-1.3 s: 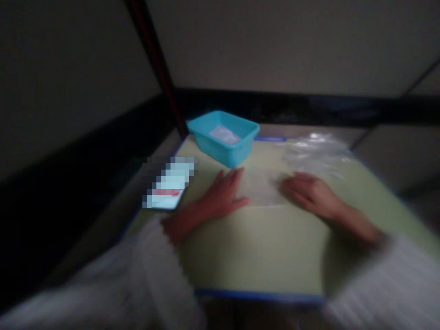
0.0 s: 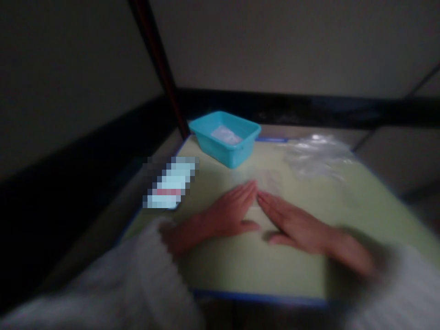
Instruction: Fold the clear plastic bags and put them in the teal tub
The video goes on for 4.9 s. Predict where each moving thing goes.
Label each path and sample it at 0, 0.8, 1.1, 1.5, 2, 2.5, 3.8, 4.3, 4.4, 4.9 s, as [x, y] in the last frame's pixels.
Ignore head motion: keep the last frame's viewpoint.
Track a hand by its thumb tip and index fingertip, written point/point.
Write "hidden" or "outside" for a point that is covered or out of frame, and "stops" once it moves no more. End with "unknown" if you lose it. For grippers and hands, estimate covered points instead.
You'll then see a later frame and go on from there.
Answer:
clear plastic bag: [263, 185] [265, 189] [265, 190] [263, 191] [263, 191] [266, 207] [258, 212] [262, 211] stops
left hand: [260, 229]/[257, 192] [254, 215]/[261, 191] [247, 210]/[256, 205] [246, 208]/[254, 208] [262, 241]/[274, 230] [254, 210]/[261, 183] [244, 194]/[253, 182] [248, 212]/[255, 203] [248, 214]/[256, 203] [247, 216]/[251, 208]
right hand: [267, 244]/[257, 200] [284, 226]/[271, 204] [289, 213]/[278, 206] [289, 209]/[280, 202] [292, 202]/[283, 187] [283, 204]/[277, 184] [270, 225]/[260, 191] [291, 222]/[283, 185] stops

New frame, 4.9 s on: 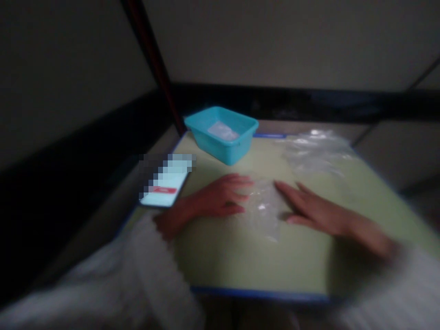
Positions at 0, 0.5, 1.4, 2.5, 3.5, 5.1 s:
left hand: [245, 213]/[249, 205] [246, 194]/[257, 182] [244, 197]/[255, 183] [242, 200]/[252, 182] unknown
right hand: [288, 221]/[279, 183] [274, 266]/[250, 216] [273, 283]/[246, 233] [273, 230]/[271, 187] [282, 242]/[289, 250] [282, 237]/[284, 241]

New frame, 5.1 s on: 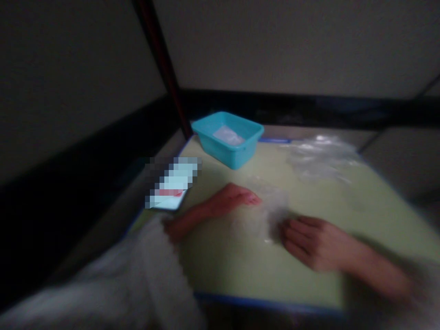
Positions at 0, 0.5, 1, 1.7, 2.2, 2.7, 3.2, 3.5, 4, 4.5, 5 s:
clear plastic bag: [261, 213] [261, 208] [268, 200] [270, 197] [269, 197] stops
right hand: [287, 244]/[289, 248] [292, 234]/[288, 237] [296, 214]/[304, 222] [287, 196]/[296, 201] [287, 196]/[297, 199] [287, 197]/[296, 200] [289, 203]/[289, 189] [290, 204]/[288, 188] stops

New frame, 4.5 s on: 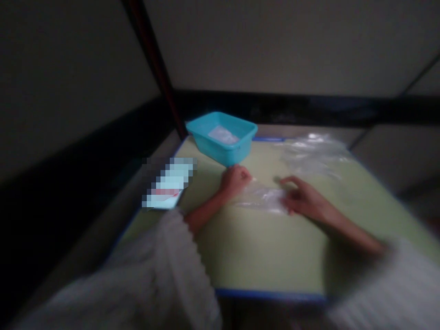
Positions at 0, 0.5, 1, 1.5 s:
left hand: [249, 178]/[248, 181] [247, 177]/[246, 180] [246, 179]/[247, 176] [260, 184]/[264, 181]
right hand: [282, 202]/[281, 186] [283, 202]/[282, 187] [285, 202]/[285, 190] [289, 188]/[293, 189]

